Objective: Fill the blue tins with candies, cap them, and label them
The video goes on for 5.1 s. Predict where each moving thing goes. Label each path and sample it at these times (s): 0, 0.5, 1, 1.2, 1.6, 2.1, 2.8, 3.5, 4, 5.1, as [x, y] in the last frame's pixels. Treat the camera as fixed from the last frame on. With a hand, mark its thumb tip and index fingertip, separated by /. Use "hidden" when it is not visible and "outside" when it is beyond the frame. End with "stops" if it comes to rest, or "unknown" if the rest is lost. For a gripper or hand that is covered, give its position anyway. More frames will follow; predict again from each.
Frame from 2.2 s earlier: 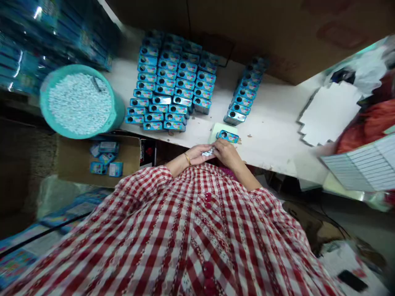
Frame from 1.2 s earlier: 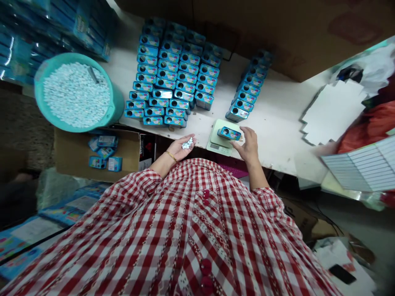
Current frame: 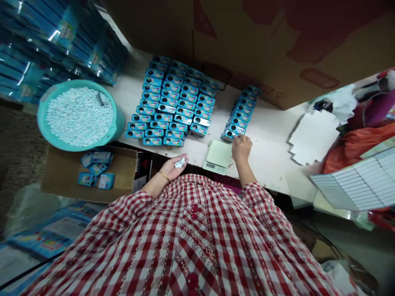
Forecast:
blue candy tin: [231, 136] [229, 136] [220, 156] [223, 157] [223, 157] [223, 157] [223, 157] [223, 157] [197, 138] [196, 136]
handful of white candies: [180, 163] [182, 165] [191, 167] [188, 172] [185, 176] [187, 176] [197, 164] [183, 166] [178, 166] [191, 170]
left hand: [182, 159]/[185, 154] [184, 161]/[187, 155] [192, 162]/[197, 158] [191, 165]/[194, 165] [189, 169]/[194, 168] [191, 169]/[196, 168] [199, 158]/[205, 157] [187, 163]/[190, 157] [182, 161]/[184, 157] [196, 167]/[200, 161]
right hand: [235, 141]/[233, 137] [232, 138]/[229, 139] [213, 162]/[210, 157] [194, 173]/[189, 167] [191, 178]/[188, 176] [192, 177]/[189, 174] [221, 155]/[217, 152] [228, 160]/[233, 150] [199, 144]/[199, 137] [198, 170]/[194, 164]

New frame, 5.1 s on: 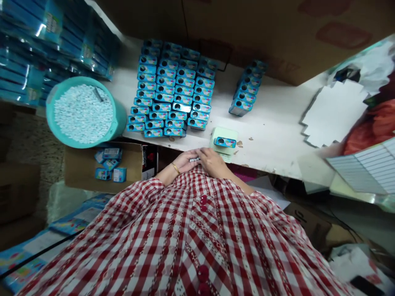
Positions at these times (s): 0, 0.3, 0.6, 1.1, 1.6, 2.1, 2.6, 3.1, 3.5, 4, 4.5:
blue candy tin: [225, 142] [225, 142] [225, 142] [225, 142] [213, 142] [212, 143] [226, 143] [228, 144] [228, 144] [210, 140] [193, 131]
handful of white candies: [194, 160] [193, 160] [192, 160] [191, 160] [198, 143] [202, 141] [193, 147] [186, 151] [185, 153] [180, 153] [181, 152]
left hand: [199, 156]/[202, 149] [194, 164]/[197, 157] [194, 164]/[195, 158] [193, 158]/[196, 154] [198, 135]/[202, 136] [202, 134]/[206, 135] [194, 139]/[197, 140] [187, 144]/[190, 144] [186, 145]/[190, 144] [180, 146]/[183, 145] [181, 146]/[183, 144]
right hand: [201, 159]/[197, 153] [192, 164]/[190, 161] [193, 164]/[190, 161] [201, 161]/[197, 154] [219, 146]/[217, 137] [219, 148]/[214, 138] [227, 146]/[231, 140] [250, 149]/[259, 135] [232, 152]/[242, 136] [212, 143]/[211, 134] [237, 111]/[237, 107]

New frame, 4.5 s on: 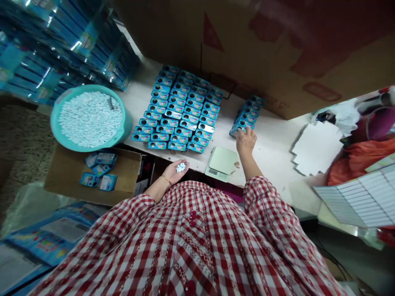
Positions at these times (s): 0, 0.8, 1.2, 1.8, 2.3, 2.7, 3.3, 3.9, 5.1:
blue candy tin: [238, 131] [227, 160] [227, 160] [227, 160] [227, 160] [228, 160] [219, 162] [216, 172] [224, 165]
handful of white candies: [181, 167] [195, 174] [186, 179] [188, 180] [176, 157] hidden hidden hidden hidden
left hand: [181, 161]/[184, 159] [197, 167]/[204, 165] [191, 172]/[198, 170] [195, 173]/[201, 173] [177, 149]/[181, 148] [84, 131]/[98, 127] [193, 154]/[201, 156] [209, 157]/[215, 157] [201, 158]/[206, 157]
right hand: [237, 135]/[236, 131] [202, 175]/[198, 168] [192, 180]/[189, 176] [192, 182]/[189, 181] [239, 169]/[243, 164] [233, 165]/[238, 157] [223, 167]/[225, 156] [218, 177]/[210, 167] [227, 168]/[230, 162]

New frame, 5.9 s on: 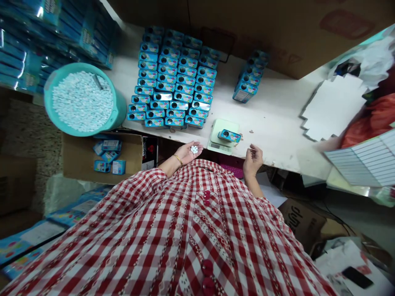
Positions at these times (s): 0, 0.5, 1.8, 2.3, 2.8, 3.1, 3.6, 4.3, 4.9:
blue candy tin: [230, 136] [230, 136] [230, 136] [230, 136] [228, 136] [222, 135] [229, 135] [230, 137] [191, 129]
handful of white candies: [194, 150] [196, 149] [202, 141] [190, 142] [187, 144] [190, 145] [205, 145] [179, 144] [185, 142]
left hand: [194, 143]/[199, 142] [197, 147]/[200, 142] [203, 139]/[208, 132] [190, 138]/[196, 133] [187, 141]/[192, 136] [191, 144]/[195, 137] [207, 143]/[212, 137] [179, 141]/[183, 136] [188, 139]/[188, 135]
right hand: [250, 151]/[251, 145] [246, 149]/[245, 147] [232, 133]/[227, 131] [241, 140]/[245, 131] [227, 141]/[231, 129] [218, 141]/[219, 133] [209, 147]/[206, 147] [230, 143]/[235, 129] [191, 135]/[189, 126]

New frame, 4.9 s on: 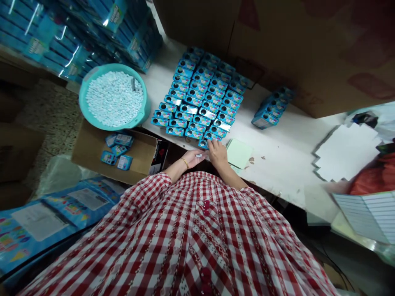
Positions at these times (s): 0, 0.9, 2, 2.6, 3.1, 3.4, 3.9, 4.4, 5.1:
blue candy tin: [265, 119] [242, 150] [246, 157] [246, 157] [246, 157] [242, 154] [256, 96] stops
blue candy tin: [272, 111] [272, 111] [272, 111] [272, 111] [272, 111] [272, 111] [272, 111] [267, 111] [243, 152]
handful of white candies: [199, 155] [210, 161] [205, 168] [209, 167] [217, 160] [207, 160] [198, 156] [200, 156] [213, 162]
left hand: [202, 153]/[203, 150] [212, 159]/[216, 155] [209, 163]/[215, 163] [211, 161]/[218, 162] [219, 154]/[224, 155] [209, 157]/[214, 155] [199, 153]/[203, 150] [201, 152]/[205, 150] [213, 154]/[220, 156]
right hand: [207, 151]/[206, 141] [248, 156]/[243, 153] [208, 173]/[206, 169] [245, 153]/[243, 154] [257, 155]/[256, 145] [241, 162]/[245, 150] [256, 101]/[258, 94] [269, 115]/[265, 115] [219, 164]/[216, 159]

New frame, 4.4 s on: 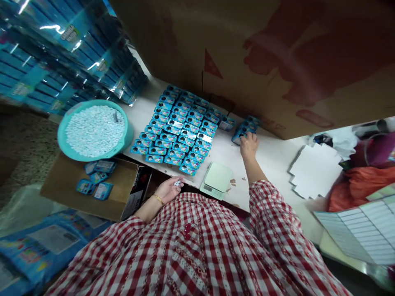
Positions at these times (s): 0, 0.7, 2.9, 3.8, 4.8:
blue candy tin: [240, 136] [222, 175] stops
handful of white candies: [178, 183] [191, 188] hidden hidden hidden
left hand: [179, 179]/[182, 177] [191, 180]/[197, 182] [115, 139]/[109, 134] unknown
right hand: [242, 139]/[239, 139] [197, 191]/[195, 185] [225, 197]/[224, 193] [199, 207]/[196, 203] [204, 191]/[200, 190]

